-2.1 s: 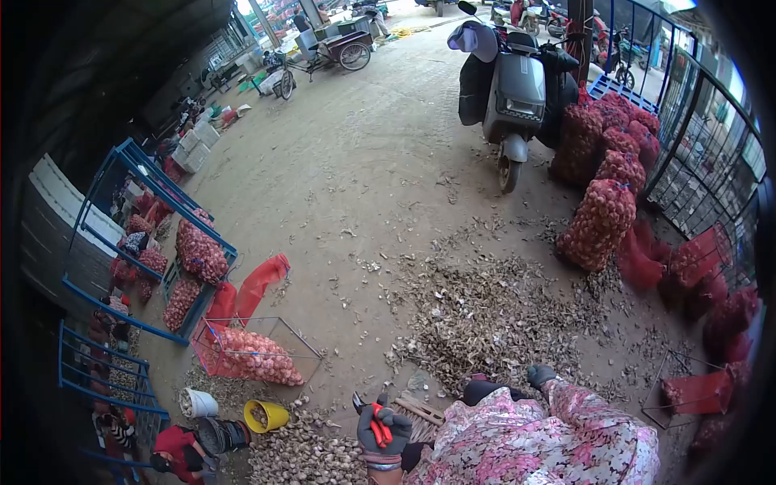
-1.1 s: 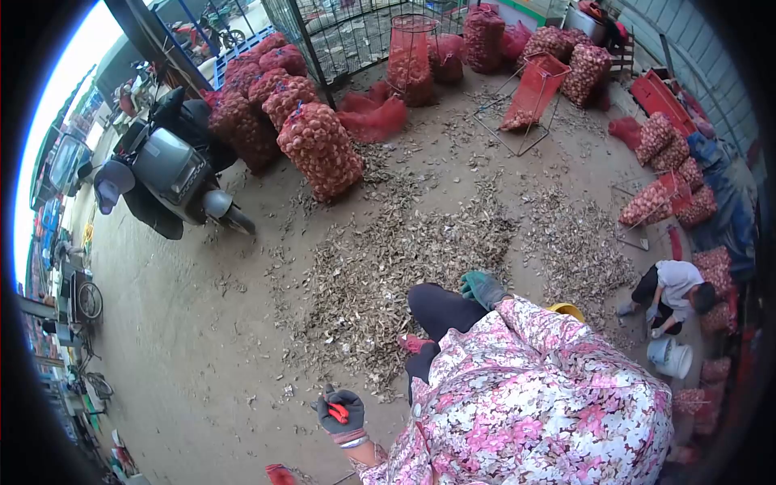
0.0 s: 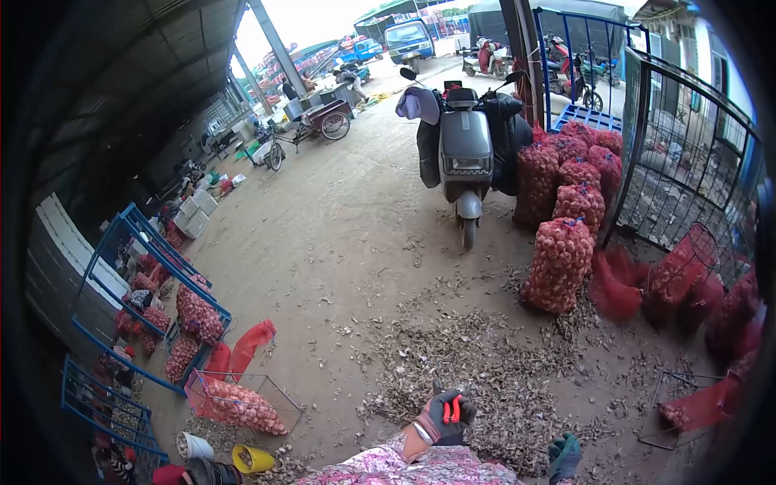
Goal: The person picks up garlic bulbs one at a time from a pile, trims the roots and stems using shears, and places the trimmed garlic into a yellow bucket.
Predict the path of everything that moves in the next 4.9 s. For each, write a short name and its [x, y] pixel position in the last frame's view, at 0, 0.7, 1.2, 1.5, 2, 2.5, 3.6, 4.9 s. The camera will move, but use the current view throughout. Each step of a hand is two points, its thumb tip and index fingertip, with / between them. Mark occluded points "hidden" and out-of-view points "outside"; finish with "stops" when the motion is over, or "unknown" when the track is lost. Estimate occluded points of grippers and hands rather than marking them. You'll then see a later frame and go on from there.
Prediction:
red-handled shears: [450, 406] [425, 318] [379, 318] [358, 228] [467, 298] [613, 366] hidden hidden
left hand: [455, 391]/[464, 395] [424, 305]/[432, 305] [380, 305]/[389, 304] [361, 223]/[376, 221] [477, 293]/[485, 298] [621, 358]/[622, 366] unknown
right hand: [573, 436]/[566, 434] [507, 350]/[502, 352] [498, 341]/[493, 343] [502, 339]/[496, 341] [551, 365]/[542, 365] [625, 405]/[615, 403] unknown

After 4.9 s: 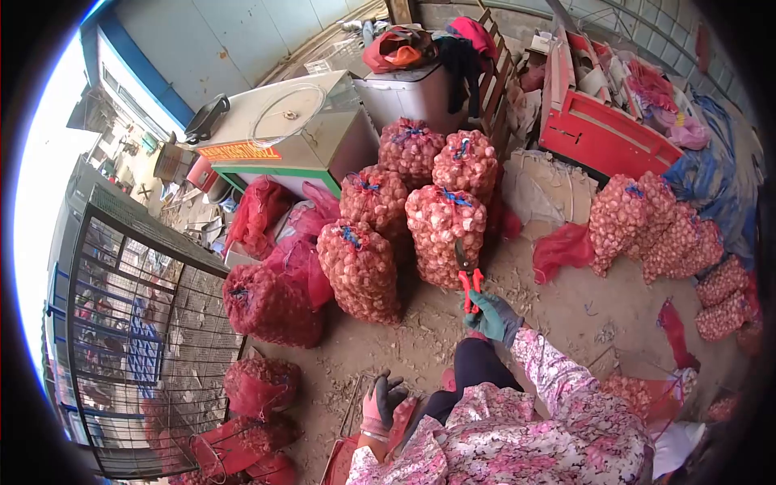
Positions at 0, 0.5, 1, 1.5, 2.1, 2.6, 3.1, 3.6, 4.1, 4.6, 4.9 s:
red-handled shears: [468, 278] [411, 87] [417, 84] hidden hidden hidden hidden hidden hidden hidden hidden
left hand: [403, 395]/[393, 378] [371, 369]/[386, 378] [414, 385]/[427, 394] [482, 422]/[489, 417] [552, 429]/[556, 417] [547, 476]/[547, 468] outside outside outside unknown
right hand: [475, 292]/[470, 300] [405, 90]/[404, 95] [413, 88]/[407, 93] [409, 128]/[407, 133] outside unknown

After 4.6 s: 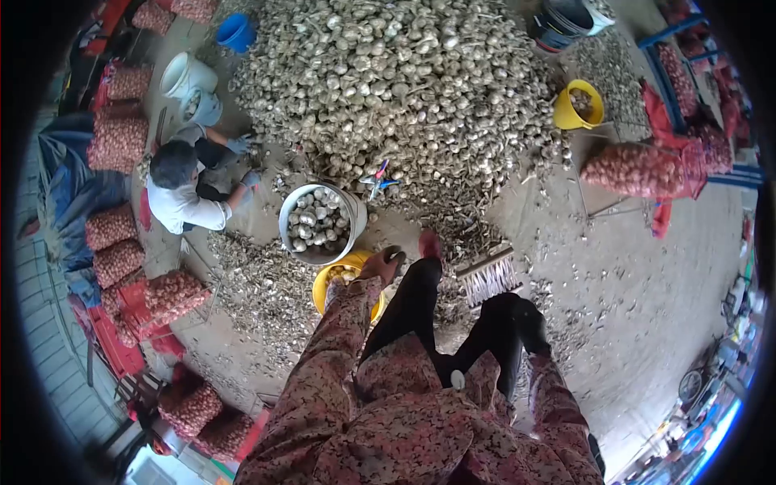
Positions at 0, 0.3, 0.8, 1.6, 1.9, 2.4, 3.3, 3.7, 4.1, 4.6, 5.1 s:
shears with blue and red handles: [378, 181] [378, 181] [378, 181] [452, 209] [474, 187] [458, 190] [460, 230] [463, 223] [469, 215] [467, 231] [462, 213]
garlic bulb: hidden hidden hidden hidden hidden [389, 146] [439, 224] [448, 213] [446, 215] [447, 224] hidden
left hand: [399, 260]/[395, 254] [439, 249]/[444, 246] [446, 203]/[438, 198] [457, 224]/[447, 215] [438, 197]/[432, 188] [395, 151]/[384, 144] [449, 231]/[438, 216] [456, 218]/[443, 207] [449, 221]/[444, 212] [438, 231]/[442, 223] [406, 183]/[393, 176]
right hand: [514, 308]/[518, 299] [438, 204]/[435, 192] [385, 174]/[376, 167] [453, 222]/[452, 218] [468, 199]/[468, 199] [455, 197]/[458, 185] [465, 239]/[466, 221] [468, 231]/[468, 220] [469, 225]/[470, 219] [469, 239]/[468, 233] [461, 221]/[463, 224]

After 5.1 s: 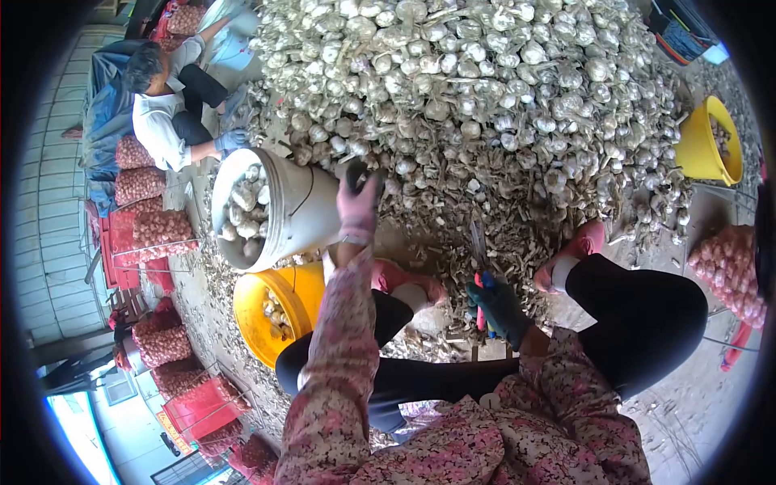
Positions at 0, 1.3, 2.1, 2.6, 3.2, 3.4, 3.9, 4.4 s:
shears with blue and red handles: [481, 269] [476, 302] [474, 304] [491, 268] [591, 202] [541, 219] [468, 282] [503, 271]
garlic bulb: hidden [443, 281] [411, 272] [301, 256] hidden hidden hidden hidden
garlic bulb: hidden hidden hidden hidden [390, 182] [385, 192] [429, 263] [407, 265]
left hand: [381, 178]/[361, 159] [452, 297]/[429, 265] [400, 286]/[420, 270] [303, 269]/[319, 242] [404, 184]/[384, 178] [397, 195]/[395, 186] [444, 278]/[429, 252] [418, 280]/[418, 257]
right hand: [470, 286]/[473, 293] [479, 316]/[489, 295] [465, 320]/[473, 297] [481, 277]/[475, 283] [596, 209]/[557, 197] [528, 241]/[531, 216] [475, 301]/[491, 255] [495, 286]/[508, 276]

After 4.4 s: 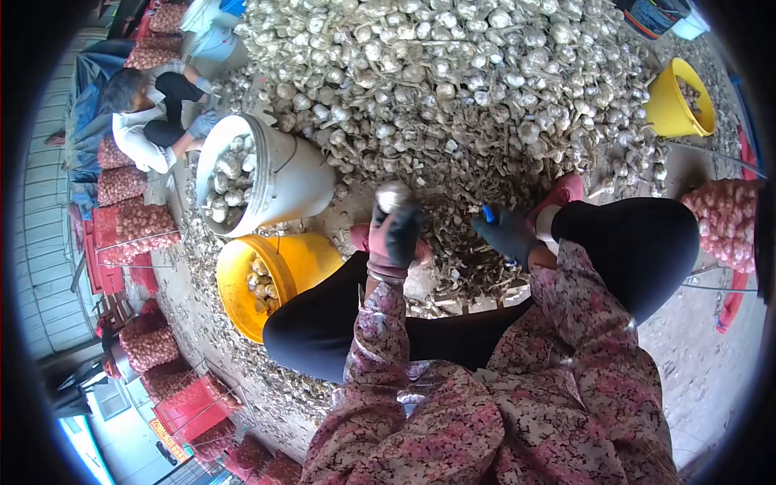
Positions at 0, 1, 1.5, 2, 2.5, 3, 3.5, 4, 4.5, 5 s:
shears with blue and red handles: [486, 211] [478, 199] [468, 196] [457, 217] [468, 230] [472, 228] [462, 224] [464, 207] [450, 194] [460, 234]
garlic bulb: hidden [385, 130] [382, 138] [418, 203] [432, 204] [378, 197] [372, 207] hidden hidden hidden
garlic bulb: hidden hidden hidden hidden hidden hidden hidden [339, 113] [374, 158] [421, 212]
left hand: [403, 211]/[402, 190] [390, 143]/[386, 141] [388, 146]/[389, 141] [431, 216]/[412, 190] [443, 220]/[424, 192] [382, 206]/[393, 195] [367, 206]/[379, 199] [350, 121]/[325, 115] [383, 165]/[381, 156] [437, 226]/[416, 199]
right hand: [481, 225]/[492, 217] [465, 205]/[464, 213] [457, 205]/[472, 186] [462, 239]/[475, 191] [470, 242]/[478, 217] [459, 245]/[471, 228] [452, 240]/[462, 244] [452, 219]/[453, 228] [452, 210]/[466, 180] [463, 254]/[478, 210]

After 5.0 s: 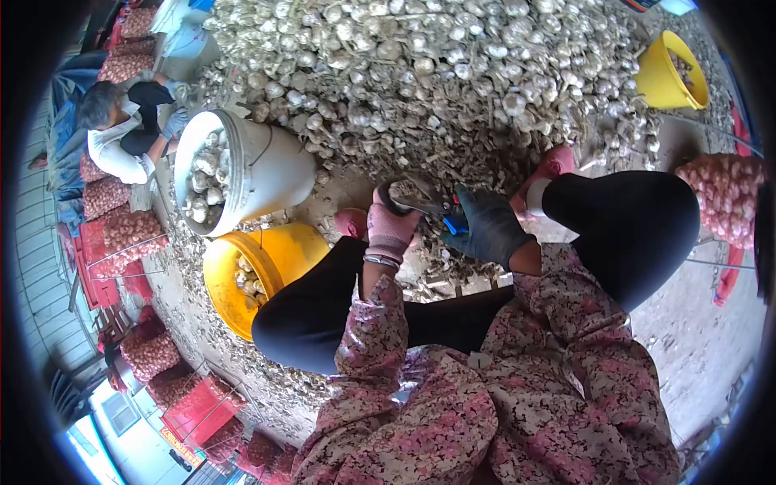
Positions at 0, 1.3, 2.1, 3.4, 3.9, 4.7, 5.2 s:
shears with blue and red handles: [446, 215] [441, 217] [453, 185] [465, 206] [447, 224] [454, 186] [437, 189]
garlic bulb: hidden hidden hidden [430, 197] [385, 192] hidden hidden
garlic bulb: hidden hidden hidden hidden hidden [314, 116] [378, 152]
left hand: [422, 208]/[397, 181] [389, 195]/[406, 192] [362, 115]/[345, 116] [437, 214]/[421, 181] [375, 208]/[391, 190] [323, 119]/[303, 111] [390, 147]/[378, 144]
right hand: [451, 236]/[465, 189] [433, 234]/[429, 219] [439, 188]/[441, 199] [462, 209]/[476, 209] [435, 239]/[440, 221] [442, 196]/[445, 197] [430, 200]/[442, 185]

